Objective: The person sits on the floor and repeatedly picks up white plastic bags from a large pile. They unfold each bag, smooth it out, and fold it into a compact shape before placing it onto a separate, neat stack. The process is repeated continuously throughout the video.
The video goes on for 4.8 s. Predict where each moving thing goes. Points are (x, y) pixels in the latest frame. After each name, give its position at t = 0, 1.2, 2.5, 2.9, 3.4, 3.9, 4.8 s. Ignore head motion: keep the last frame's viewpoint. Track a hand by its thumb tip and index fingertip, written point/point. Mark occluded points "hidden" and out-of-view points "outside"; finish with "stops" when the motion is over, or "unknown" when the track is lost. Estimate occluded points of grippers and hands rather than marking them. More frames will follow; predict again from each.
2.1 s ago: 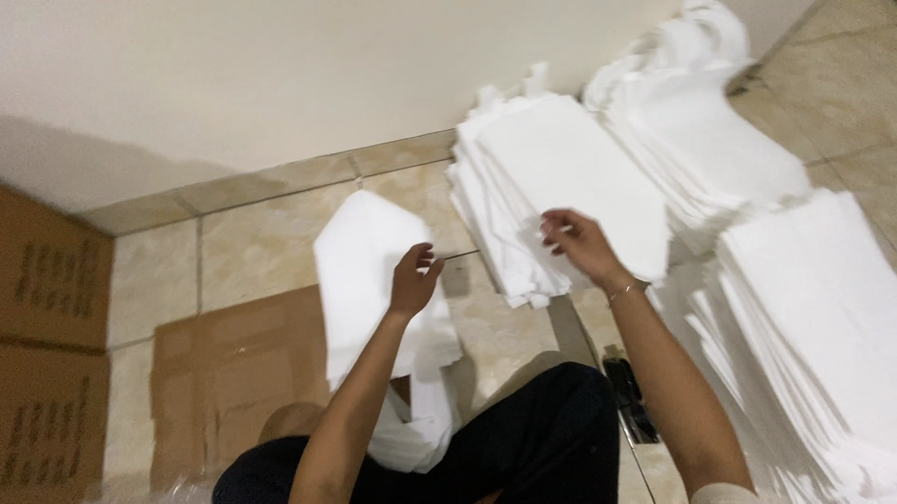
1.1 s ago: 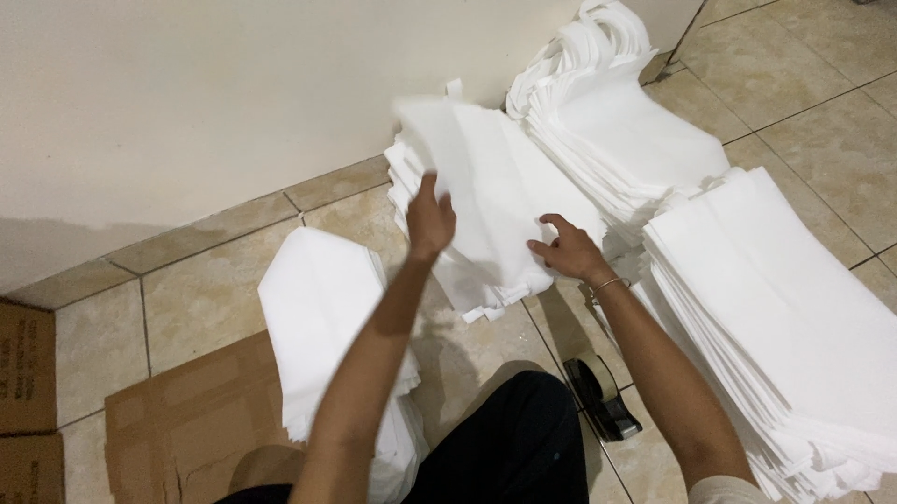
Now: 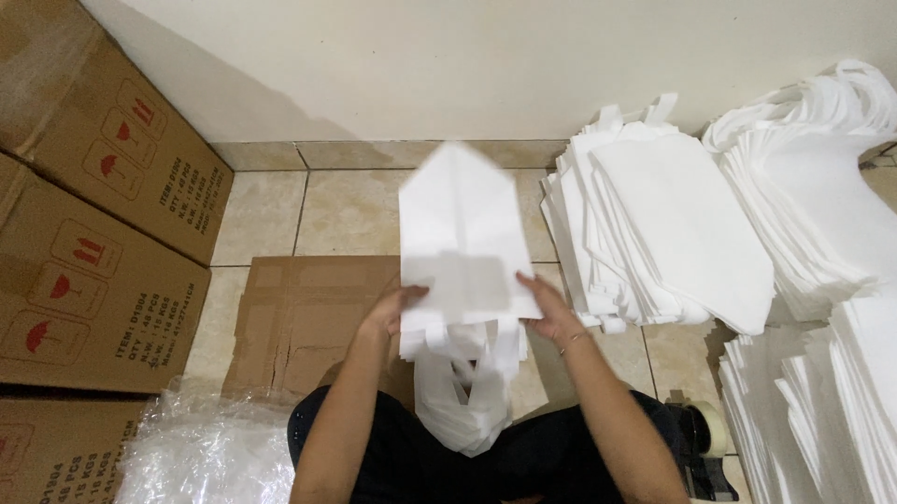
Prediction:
white bag with handles: (462, 245) (469, 265) (469, 265) (469, 265) hidden hidden hidden
white bag with handles: (680, 224) (680, 224) (673, 203) (569, 78) (469, 173) (464, 264) (464, 269)
left hand: (419, 290)/(406, 273) (487, 270)/(476, 250) (658, 157)/(680, 144) (649, 85)/(657, 103) (414, 238)/(408, 213) (417, 291)/(408, 279) (418, 291)/(404, 278)
right hand: (521, 278)/(521, 278) (646, 261)/(656, 255) (729, 232)/(774, 199) (678, 132)/(699, 120) (551, 204)/(555, 206) (512, 303)/(510, 302) (520, 324)/(528, 314)

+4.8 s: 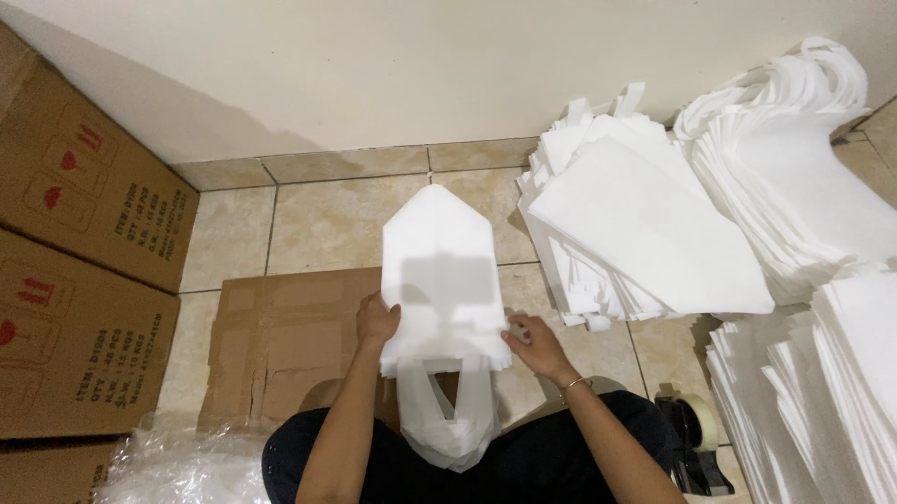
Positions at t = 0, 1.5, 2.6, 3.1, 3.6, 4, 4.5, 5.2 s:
white bag with handles: (645, 228) (662, 216) (521, 274) (541, 193) (491, 178) (450, 243) (432, 270) (436, 283)
left hand: (397, 305)/(382, 293) (603, 182)/(593, 164) (532, 303)/(514, 288) (554, 249)/(532, 219) (419, 215)/(414, 203) (399, 247)/(386, 243) (390, 284)/(382, 278) (386, 308)/(382, 303)
right hand: (501, 333)/(511, 321) (684, 265)/(715, 237) (531, 343)/(547, 298) (589, 274)/(583, 245) (559, 257)/(565, 224) (530, 246)/(508, 257) (468, 353)/(472, 334) (464, 388)/(465, 370)

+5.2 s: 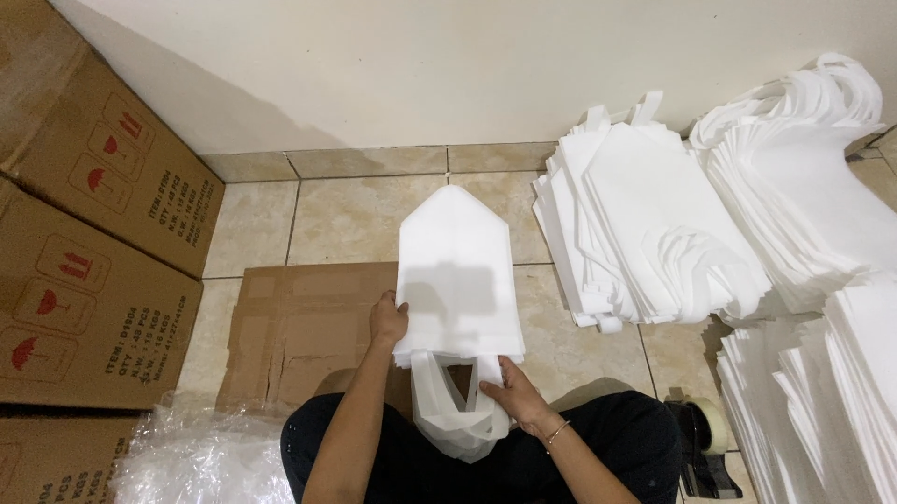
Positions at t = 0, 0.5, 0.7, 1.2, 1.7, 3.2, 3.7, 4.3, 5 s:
white bag with handles: (670, 213) (670, 213) (670, 213) (670, 213) (669, 207) (625, 319) (503, 247) (457, 286) (458, 276)
left hand: (403, 303)/(399, 298) (406, 305)/(398, 297) (412, 289)/(385, 284) (432, 281)/(409, 266) (601, 279)/(592, 270) (546, 220)/(537, 232) (426, 220)/(404, 181) (412, 281)/(404, 256) (426, 274)/(402, 255)
right hand: (480, 382)/(481, 365) (497, 405)/(499, 381) (535, 310)/(542, 308) (555, 291)/(557, 276) (625, 272)/(636, 266) (658, 302)/(646, 278) (634, 291)/(562, 264) (491, 407)/(494, 380) (515, 332)/(526, 315)

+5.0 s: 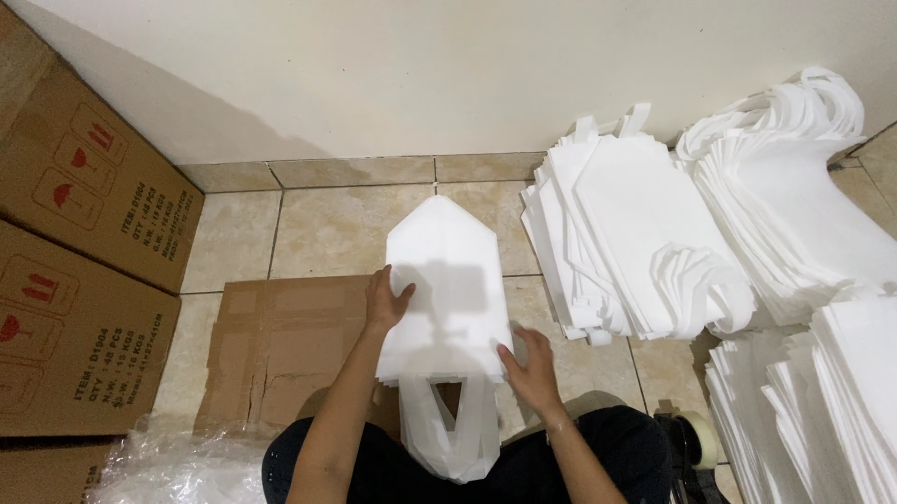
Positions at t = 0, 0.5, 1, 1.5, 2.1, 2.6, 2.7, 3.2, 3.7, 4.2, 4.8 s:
white bag with handles: (656, 224) (656, 224) (656, 224) (685, 235) (724, 202) (661, 311) (641, 321) (480, 193) (442, 301) (446, 294) (448, 293)
left hand: (412, 285)/(388, 266) (492, 275)/(484, 259) (614, 275)/(595, 263) (624, 272)/(608, 275) (774, 254)/(766, 253) (672, 239)/(677, 213) (630, 219)/(637, 189) (423, 202)/(412, 204) (397, 300)/(392, 296) (403, 299)/(392, 281) (421, 306)/(391, 298)
right hand: (503, 347)/(514, 328) (573, 287)/(581, 276) (646, 287)/(668, 270) (637, 304)/(660, 278) (718, 265)/(764, 231) (807, 247)/(768, 247) (784, 243)/(741, 240) (625, 300)/(525, 281) (472, 414)/(471, 381) (482, 421)/(486, 389) (487, 311)/(508, 304)

